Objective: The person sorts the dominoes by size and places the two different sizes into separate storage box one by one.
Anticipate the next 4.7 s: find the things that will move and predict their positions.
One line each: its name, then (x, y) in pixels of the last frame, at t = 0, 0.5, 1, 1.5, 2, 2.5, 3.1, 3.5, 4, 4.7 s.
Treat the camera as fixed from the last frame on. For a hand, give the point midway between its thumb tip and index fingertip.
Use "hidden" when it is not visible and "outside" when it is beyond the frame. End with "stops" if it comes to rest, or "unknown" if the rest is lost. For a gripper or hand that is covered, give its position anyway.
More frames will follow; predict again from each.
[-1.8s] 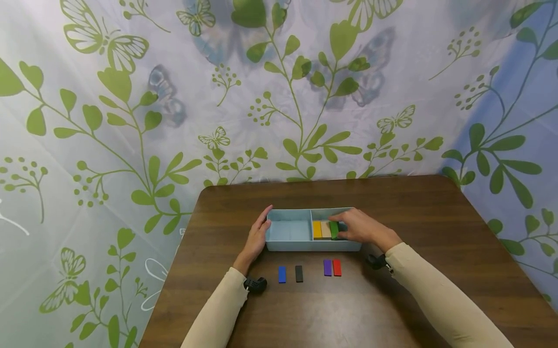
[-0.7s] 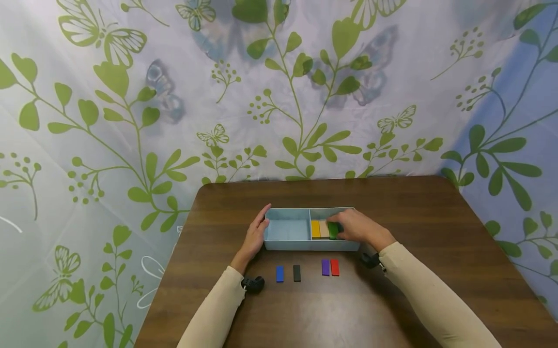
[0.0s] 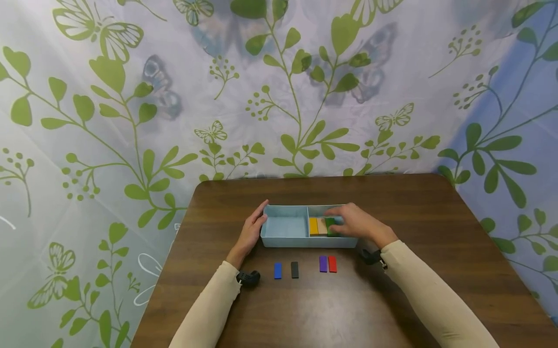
left hand: (270, 208) (259, 201) (256, 211) (266, 228) (276, 250) (279, 262) (281, 268) stops
right hand: (331, 222) (338, 205) (356, 197) (357, 205) stops

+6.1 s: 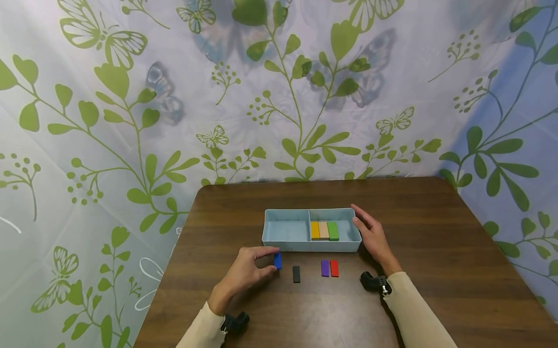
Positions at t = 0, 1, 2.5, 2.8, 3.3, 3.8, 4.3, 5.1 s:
blue domino: (277, 260) (283, 234) (301, 228) (301, 229) (301, 230) (302, 232) stops
left hand: (281, 261) (288, 235) (306, 228) stops

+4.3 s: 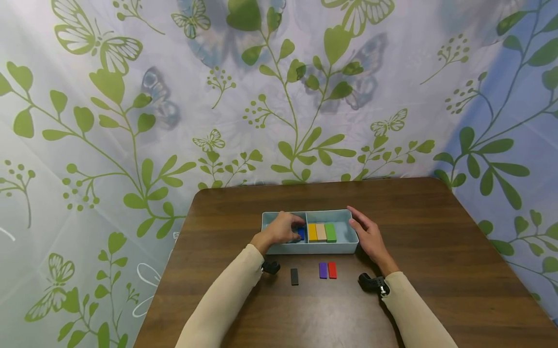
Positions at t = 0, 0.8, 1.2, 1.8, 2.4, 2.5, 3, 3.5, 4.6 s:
left hand: (307, 232) (308, 230) (307, 228) (308, 228) (307, 237) (306, 239) (300, 251) (297, 261) (300, 275)

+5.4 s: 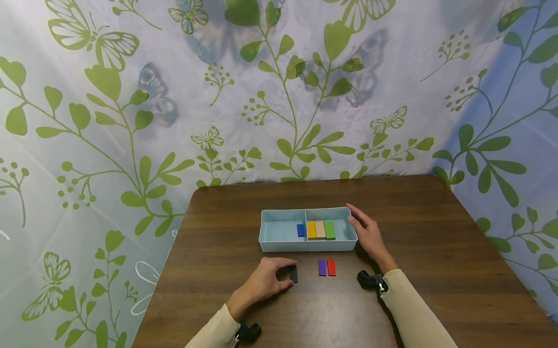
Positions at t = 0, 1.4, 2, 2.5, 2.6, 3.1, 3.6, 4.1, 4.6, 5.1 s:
black domino: (294, 274) (289, 252) (285, 231) (291, 226) (291, 225) (294, 226) (293, 227) (292, 229) stops
left hand: (300, 274) (294, 253) (290, 232) (296, 225) (297, 225) (300, 225) (300, 226) (300, 228) stops

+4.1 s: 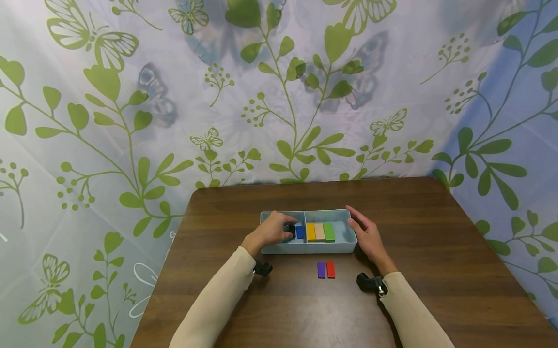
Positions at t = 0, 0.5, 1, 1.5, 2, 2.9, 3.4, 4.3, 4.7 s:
left hand: (299, 229) (302, 231) (303, 231) (303, 231) (305, 226) (315, 230) (319, 237) (326, 257) (327, 265)

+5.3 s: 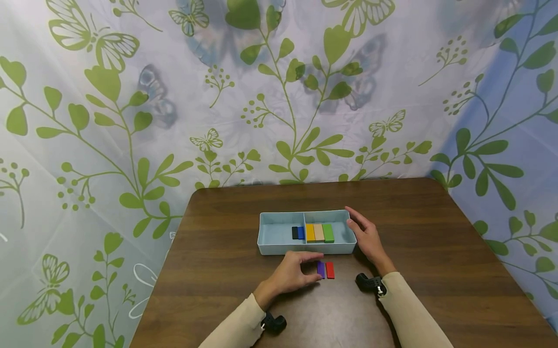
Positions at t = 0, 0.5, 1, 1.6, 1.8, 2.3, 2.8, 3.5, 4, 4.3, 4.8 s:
purple domino: (321, 271) (321, 271) (321, 271) (321, 271) (320, 271) (321, 271) (318, 265) (317, 258) (314, 249) (302, 238) (295, 232)
left hand: (327, 269) (326, 269) (326, 269) (327, 269) (326, 269) (326, 269) (324, 265) (322, 259) (317, 250) (307, 240) (298, 233)

